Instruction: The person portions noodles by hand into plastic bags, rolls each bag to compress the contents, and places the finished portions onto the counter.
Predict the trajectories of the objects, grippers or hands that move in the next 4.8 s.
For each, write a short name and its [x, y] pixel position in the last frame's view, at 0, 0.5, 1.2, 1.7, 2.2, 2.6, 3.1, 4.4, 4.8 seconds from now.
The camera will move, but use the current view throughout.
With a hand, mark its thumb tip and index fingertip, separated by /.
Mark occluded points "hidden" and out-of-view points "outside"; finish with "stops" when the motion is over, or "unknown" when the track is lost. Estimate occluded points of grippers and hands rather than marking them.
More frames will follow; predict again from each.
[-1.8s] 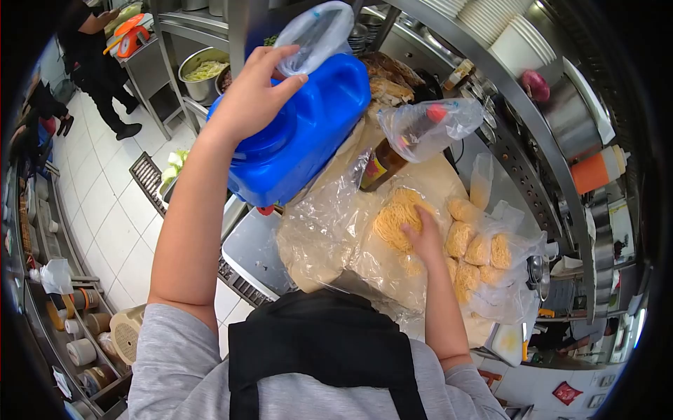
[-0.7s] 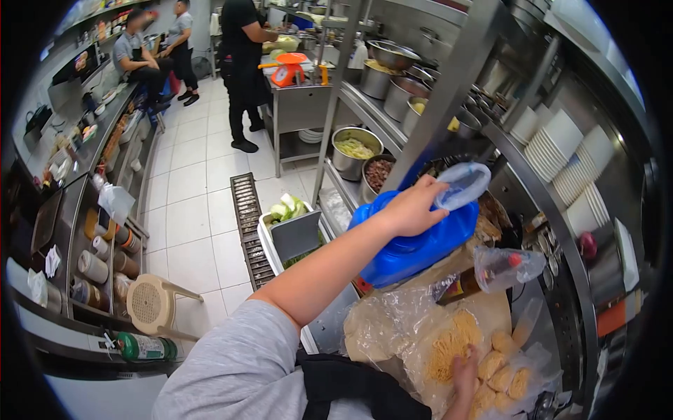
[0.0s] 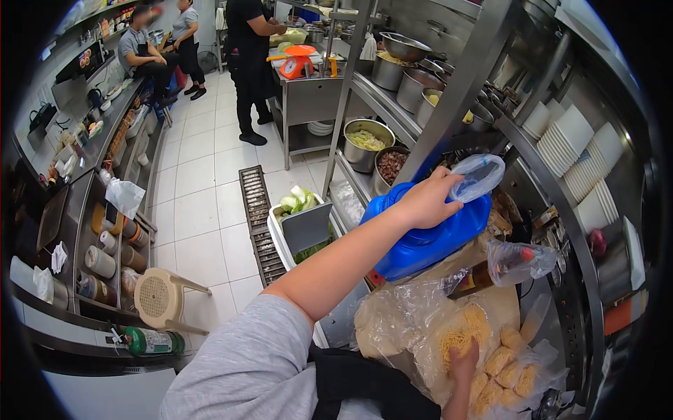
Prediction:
clear plastic bag: [475, 176] [475, 174] [464, 313] [446, 332] [443, 332] [460, 326] [475, 358] [469, 352] [486, 352]
bundle of yellow noodles: [454, 348] [454, 350] [463, 361] [457, 359] [447, 356] [467, 363] [470, 360] [468, 351] [481, 351]
left hand: [459, 203]/[461, 176] [462, 199]/[462, 176] [448, 316]/[463, 304] [434, 333]/[447, 321] [430, 334]/[443, 321] [442, 327]/[457, 313] [461, 376]/[487, 371] [466, 373]/[469, 360] [484, 350]/[495, 337]
right hand: [459, 346]/[475, 338] [459, 353]/[476, 338] [483, 365]/[494, 348] [478, 360]/[487, 349] [449, 371]/[471, 345] [473, 366]/[475, 351] [481, 356]/[478, 351] [491, 352]/[481, 346] [498, 350]/[502, 341]

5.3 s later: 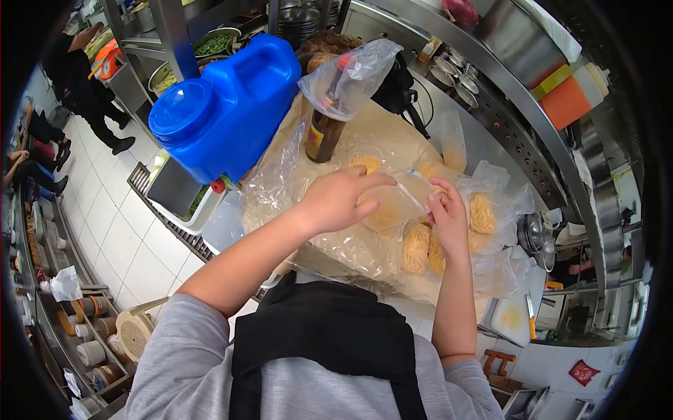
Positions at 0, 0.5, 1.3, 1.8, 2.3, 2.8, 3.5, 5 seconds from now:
clear plastic bag: [397, 202] [436, 146] [410, 129] stops
bundle of yellow noodles: [383, 212] [412, 159] [413, 143] stops
clear plastic bag: [348, 78] [348, 78] [386, 60] [386, 174] [338, 221] [321, 197] [323, 173] [333, 174]
bundle of yellow noodles: [365, 165] [365, 165] [365, 165] [365, 165] [365, 165] [365, 165] [379, 183] [380, 185]
left hand: [374, 194]/[388, 174] [357, 164]/[359, 151] [308, 110]/[314, 85] [361, 193]/[377, 178] [330, 204]/[334, 182] [290, 193]/[306, 184] [310, 188]/[308, 165] [322, 181]/[322, 161]
right hand: [427, 198]/[429, 179] [466, 131]/[458, 138] [460, 27]/[453, 21] [384, 199]/[389, 181] [361, 245]/[365, 212] [359, 194]/[360, 173] [391, 179]/[395, 169] [401, 174]/[406, 173]

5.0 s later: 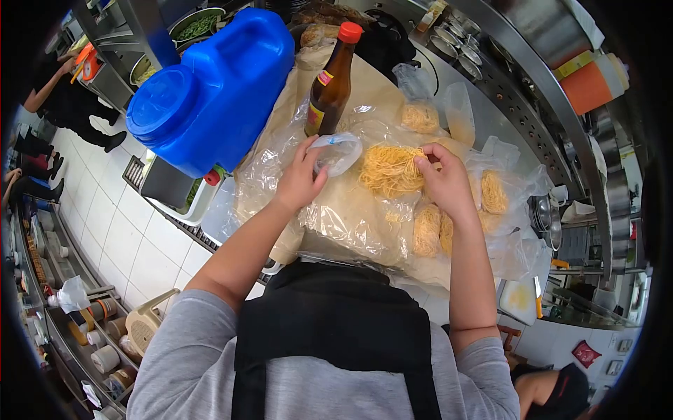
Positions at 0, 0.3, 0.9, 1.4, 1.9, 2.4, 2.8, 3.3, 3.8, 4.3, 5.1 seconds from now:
clear plastic bag: [335, 153] [337, 154] [336, 154] [335, 153] [335, 153] [335, 154] [335, 153] [335, 154] [383, 151] [422, 188] [413, 166]
bundle of yellow noodles: [391, 169] [380, 178] [372, 188] [412, 163] [386, 180] [391, 177] [375, 184] [367, 177] [395, 201] [417, 187] [407, 173]
left hand: [326, 164]/[324, 142] [325, 166]/[323, 144] [325, 165]/[323, 141] [325, 166]/[323, 142] [324, 164]/[321, 142] [325, 164]/[323, 141] [325, 164]/[322, 142] [325, 165]/[323, 142] [369, 161]/[383, 147] [406, 217]/[427, 191] [391, 166]/[410, 140]
right hand: [414, 156]/[419, 154] [408, 175]/[416, 161] [392, 183]/[394, 161] [431, 146]/[429, 132] [429, 172]/[433, 151] [422, 158]/[418, 145] [393, 198]/[392, 175] [371, 192]/[378, 163] [404, 178]/[393, 177] [436, 174]/[427, 166] [421, 170]/[418, 163]

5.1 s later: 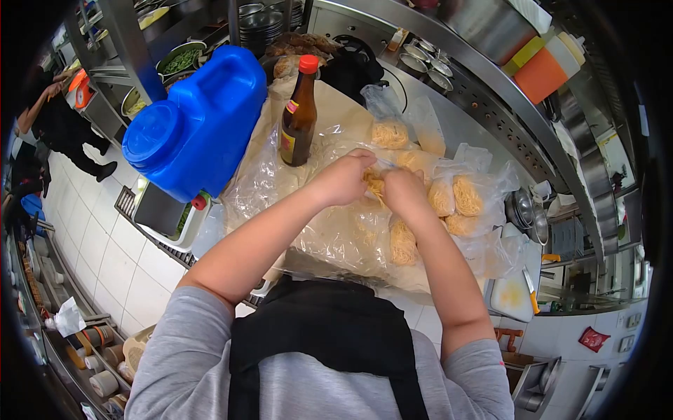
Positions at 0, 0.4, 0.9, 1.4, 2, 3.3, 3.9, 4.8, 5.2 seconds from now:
clear plastic bag: [379, 178] [383, 197] [390, 190] [424, 173] [404, 210] [248, 211] [336, 206] [342, 191] [380, 184]
bundle of yellow noodles: [374, 186] [378, 212] [376, 198] [414, 189] [382, 219] [250, 238] [328, 221] [336, 211] [378, 200]
left hand: [357, 180]/[374, 155] [363, 195]/[386, 179] [396, 169]/[396, 161] [407, 120]/[406, 115] [393, 198]/[393, 187] [222, 215]/[217, 213] [321, 186]/[309, 198] [315, 181]/[314, 160] [322, 161]/[319, 152]
right hand: [387, 181]/[383, 176] [399, 206]/[398, 198] [430, 195]/[432, 189] [459, 167]/[461, 168] [431, 232]/[440, 224] [324, 155]/[317, 151] [354, 195]/[347, 189] [375, 192]/[377, 183] [421, 180]/[425, 176]

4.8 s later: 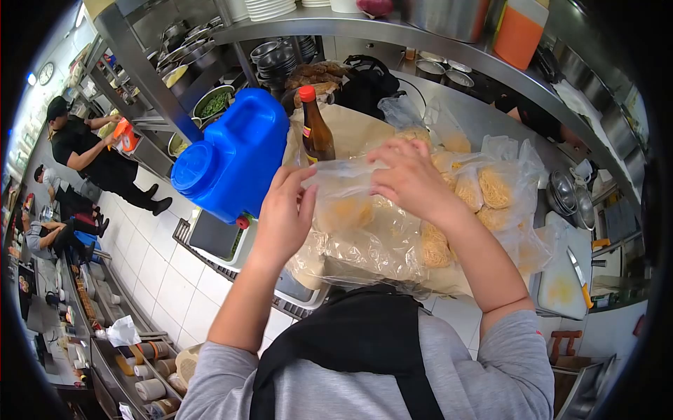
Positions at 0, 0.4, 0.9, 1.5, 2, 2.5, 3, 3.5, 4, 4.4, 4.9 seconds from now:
clear plastic bag: [344, 194] [385, 185] [406, 188] [383, 198] [366, 192] [374, 209] [377, 216] [376, 226] [386, 231] [384, 238] [429, 278]
bundle of yellow noodles: [345, 213] [388, 201] [396, 206] [372, 212] [377, 223] [380, 230] [378, 234] [375, 232] hidden hidden hidden
left hand: [317, 188]/[314, 171] [328, 172]/[325, 165] [385, 187]/[388, 174] [365, 181]/[359, 177] [358, 210]/[361, 198] [370, 206]/[359, 213] [382, 222]/[370, 208] [368, 222]/[366, 220] [381, 223]/[382, 210] [383, 242]/[382, 220] [428, 287]/[429, 264]
right hand: [376, 192]/[378, 184] [423, 175]/[427, 170] [439, 181]/[442, 176] [406, 218]/[425, 182] [384, 200]/[381, 196] [384, 202]/[386, 210] [388, 213]/[390, 207] [385, 228]/[388, 224] [392, 216]/[397, 221] [383, 235]/[387, 220] [433, 290]/[442, 272]

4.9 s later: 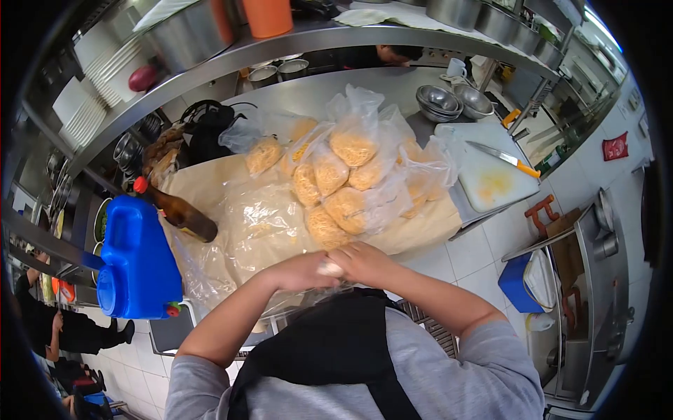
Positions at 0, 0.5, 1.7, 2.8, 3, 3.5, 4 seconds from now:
clear plastic bag: [330, 269] [430, 254] [380, 181] [265, 269] [269, 272] [256, 239] [265, 274]
bundle of yellow noodles: hidden [426, 259] [385, 204] [254, 250] [255, 253] [265, 253] [261, 255]
left hand: [332, 278]/[323, 256] [416, 267]/[423, 239] [360, 142]/[357, 133] [248, 265]/[250, 258] [253, 273]/[255, 267] [245, 242]/[241, 248] [252, 264]/[249, 256]
right hand: [343, 276]/[337, 257] [427, 267]/[420, 253] [392, 171]/[387, 133] [270, 260]/[264, 254] [269, 268]/[269, 260] [263, 231]/[266, 229] [267, 256]/[264, 250]

